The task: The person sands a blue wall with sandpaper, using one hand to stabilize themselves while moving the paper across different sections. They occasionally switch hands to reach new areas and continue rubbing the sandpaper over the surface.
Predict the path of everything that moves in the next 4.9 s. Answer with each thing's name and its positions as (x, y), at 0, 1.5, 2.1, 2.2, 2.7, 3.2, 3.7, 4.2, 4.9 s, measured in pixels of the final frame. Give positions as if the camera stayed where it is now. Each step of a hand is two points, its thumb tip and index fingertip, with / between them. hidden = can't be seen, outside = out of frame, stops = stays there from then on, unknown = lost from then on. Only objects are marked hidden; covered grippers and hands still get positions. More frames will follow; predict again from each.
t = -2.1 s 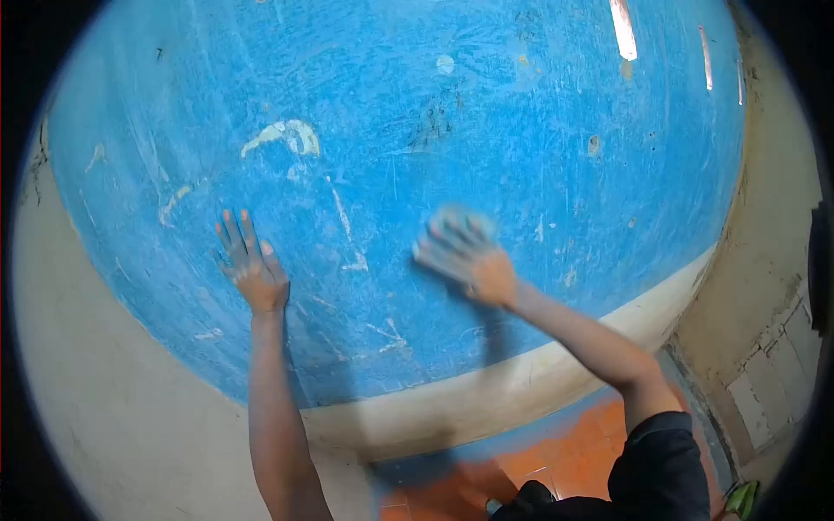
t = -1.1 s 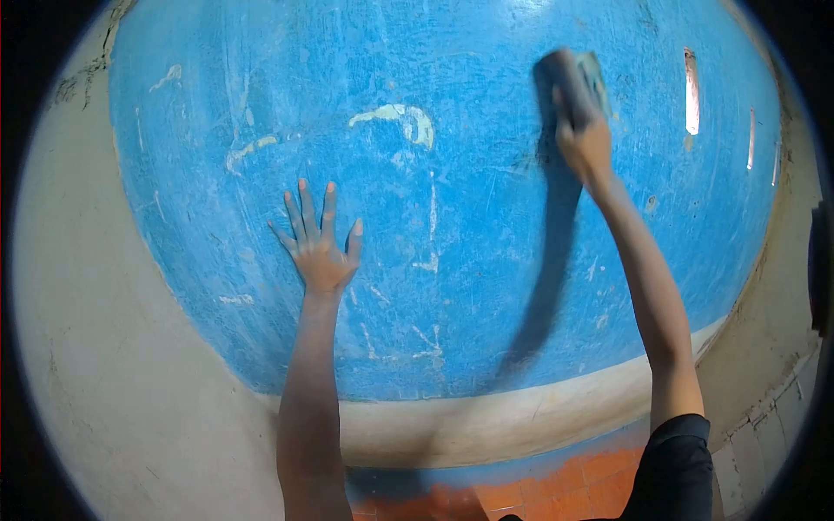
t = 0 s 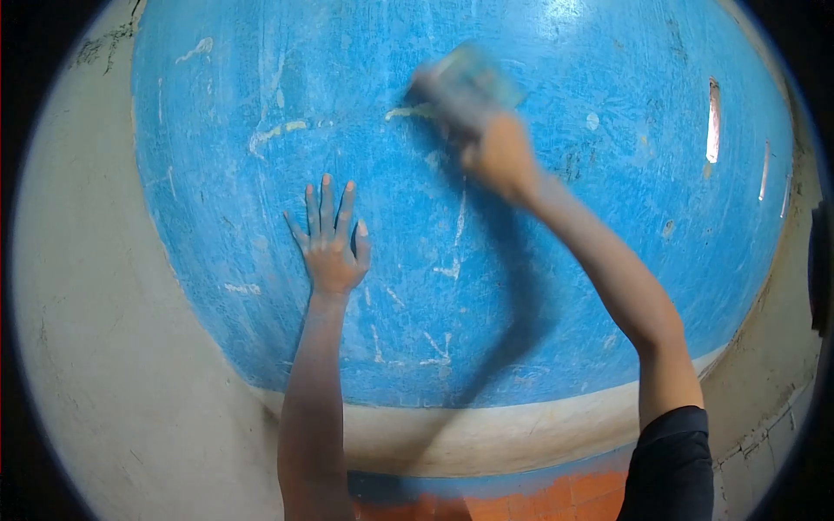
folded sandpaper sheet: (465, 89) (557, 212) (626, 130) (563, 208) (595, 340) (684, 260) (699, 272) (683, 316) (714, 274)
left hand: (359, 221)/(352, 182) (350, 226)/(345, 187) (350, 225)/(346, 188) (349, 225)/(343, 188) (359, 231)/(343, 190) (363, 231)/(332, 190) (482, 337)/(440, 327) (485, 338)/(447, 331) (484, 330)/(454, 330)
right hand: (467, 139)/(432, 82) (549, 250)/(537, 209) (614, 156)/(611, 129) (586, 247)/(561, 222) (579, 353)/(587, 328) (671, 261)/(685, 245) (688, 275)/(695, 259) (672, 319)/(677, 305) (703, 278)/(710, 263)

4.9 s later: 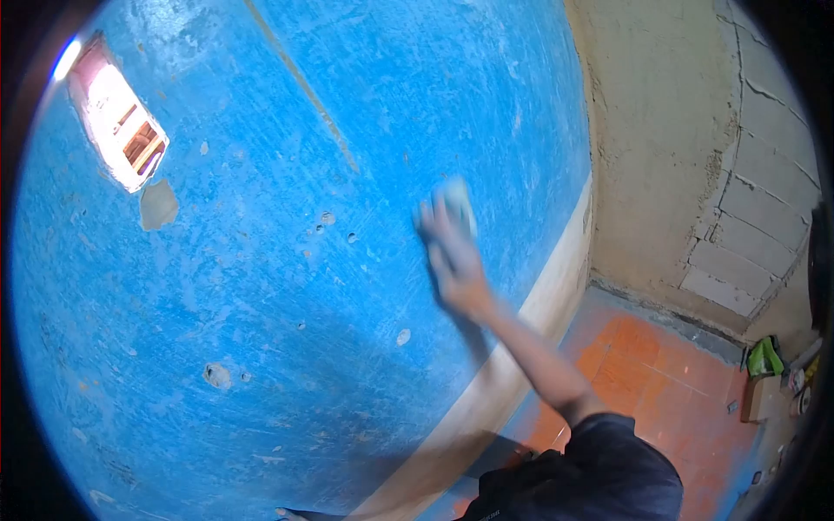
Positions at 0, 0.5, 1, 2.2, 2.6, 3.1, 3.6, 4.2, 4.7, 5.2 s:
folded sandpaper sheet: (448, 219) (475, 367) (464, 255) (318, 67) (432, 338) (321, 3) (284, 107) (379, 293) (426, 345) outside
left hand: (275, 490)/(266, 499) (274, 493)/(272, 501) (277, 496)/(282, 504) (262, 515)/outside (253, 451)/(200, 444) (265, 419)/(222, 408) (264, 423)/(220, 410) (262, 424)/(222, 408) (263, 423)/(225, 405) unknown
right hand: (431, 245)/(420, 214) (463, 375)/(460, 357) (446, 285)/(441, 257) (301, 100)/(284, 55) (452, 357)/(415, 361) (298, 36)/outside (310, 142)/(241, 147) (391, 293)/(352, 323) (444, 342)/(416, 374) (219, 5)/outside

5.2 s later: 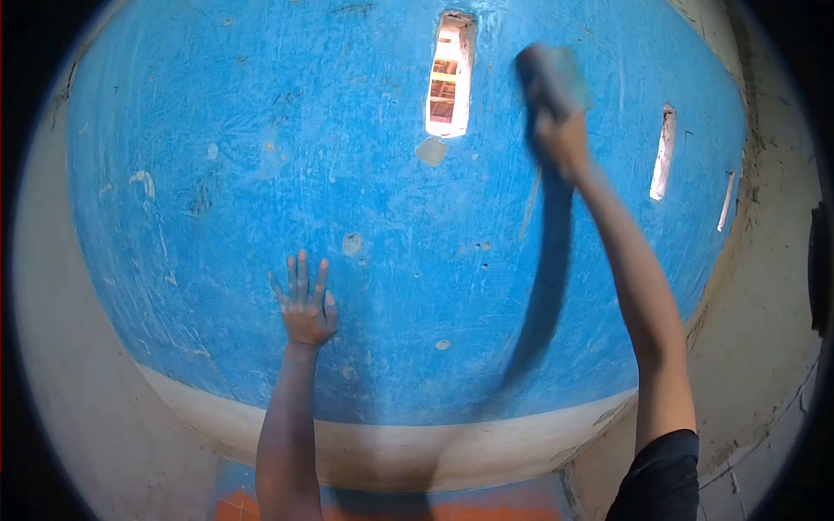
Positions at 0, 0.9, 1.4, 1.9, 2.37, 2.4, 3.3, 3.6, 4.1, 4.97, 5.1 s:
folded sandpaper sheet: (553, 79) (505, 155) (470, 293) (450, 295) (437, 256) (459, 220) (425, 251) (515, 203) (441, 331) (515, 277) (450, 363)
right hand: (541, 99)/(535, 72) (513, 181)/(477, 154) (482, 312)/(447, 296) (465, 318)/(426, 303) (453, 259)/(424, 234) (461, 242)/(437, 212) (436, 271)/(408, 251) (489, 240)/(477, 205) (452, 340)/(422, 338) (489, 315)/(469, 297) (462, 368)/(436, 369)

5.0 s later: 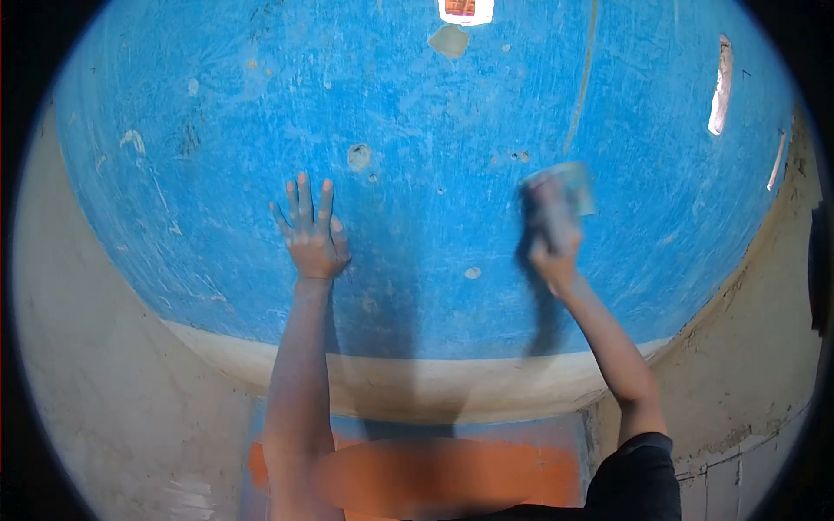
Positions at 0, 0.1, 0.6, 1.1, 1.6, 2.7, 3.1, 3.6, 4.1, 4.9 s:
folded sandpaper sheet: (558, 198) (480, 295) (511, 264) (480, 332) (466, 361) (408, 346) (408, 301) (409, 268) (411, 214) (494, 327)
left hand: (332, 217)/(328, 179) (334, 216)/(326, 178) (332, 217)/(327, 178) (334, 216)/(329, 179) (333, 214)/(330, 177) (287, 311)/(259, 304) (294, 309)/(284, 307) (286, 308)/(258, 301) (280, 314)/(263, 305) (366, 329)/(338, 318)
right hand: (526, 242)/(504, 219) (494, 302)/(464, 303) (497, 279)/(479, 261) (484, 335)/(461, 326) (466, 368)/(446, 357) (389, 345)/(395, 337) (378, 310)/(390, 290) (379, 281)/(385, 261) (385, 233)/(387, 205) (476, 328)/(477, 314)

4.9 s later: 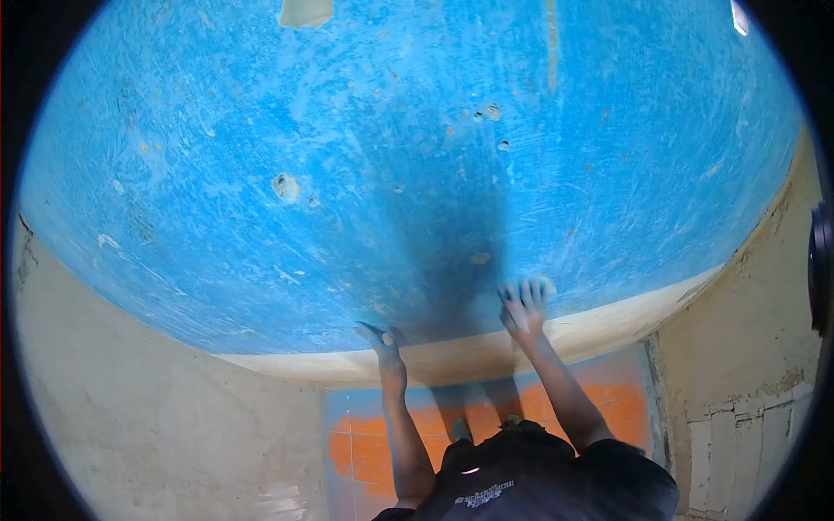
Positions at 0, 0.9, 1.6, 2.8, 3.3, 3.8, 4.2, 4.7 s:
folded sandpaper sheet: (526, 297) (601, 207) (646, 109) (634, 67) (646, 34) (635, 40) (590, 176) (552, 204)
left hand: (385, 335)/(358, 324) (401, 328)/(366, 324) (412, 304)/(366, 323) (429, 247)/(388, 222) (427, 246)/(388, 221) unknown
right hand: (507, 301)/(505, 286) (575, 230)/(578, 198) (616, 126)/(621, 75) (597, 87)/(595, 28) (614, 55)/outside (603, 86)/(601, 24) (581, 214)/(559, 200) (565, 216)/(534, 221)

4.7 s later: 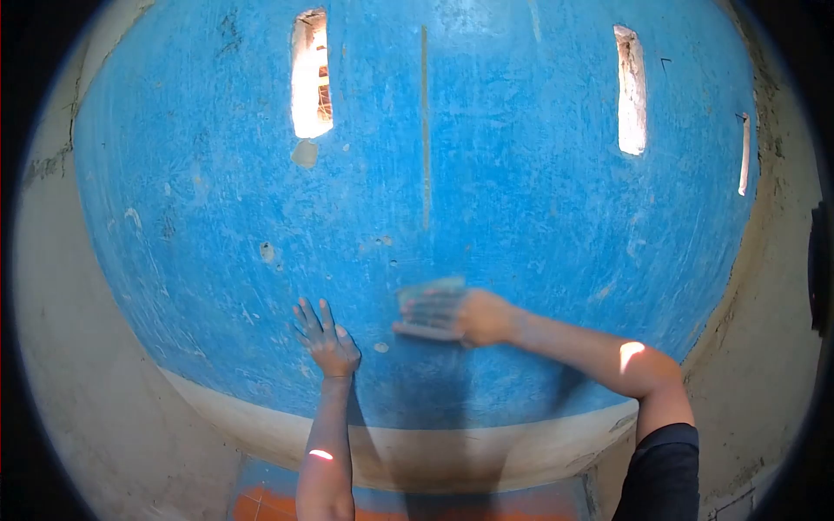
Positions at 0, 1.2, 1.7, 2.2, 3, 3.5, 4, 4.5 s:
folded sandpaper sheet: (430, 310) (392, 188) (405, 272) (459, 307) (602, 176) (570, 195) (537, 254) (559, 233)
right hand: (440, 320)/(413, 319) (425, 209)/(361, 194) (433, 293)/(377, 305) (485, 300)/(437, 298) (588, 178)/(587, 167) (556, 199)/(557, 176) (522, 274)/(515, 243) (543, 253)/(535, 227)

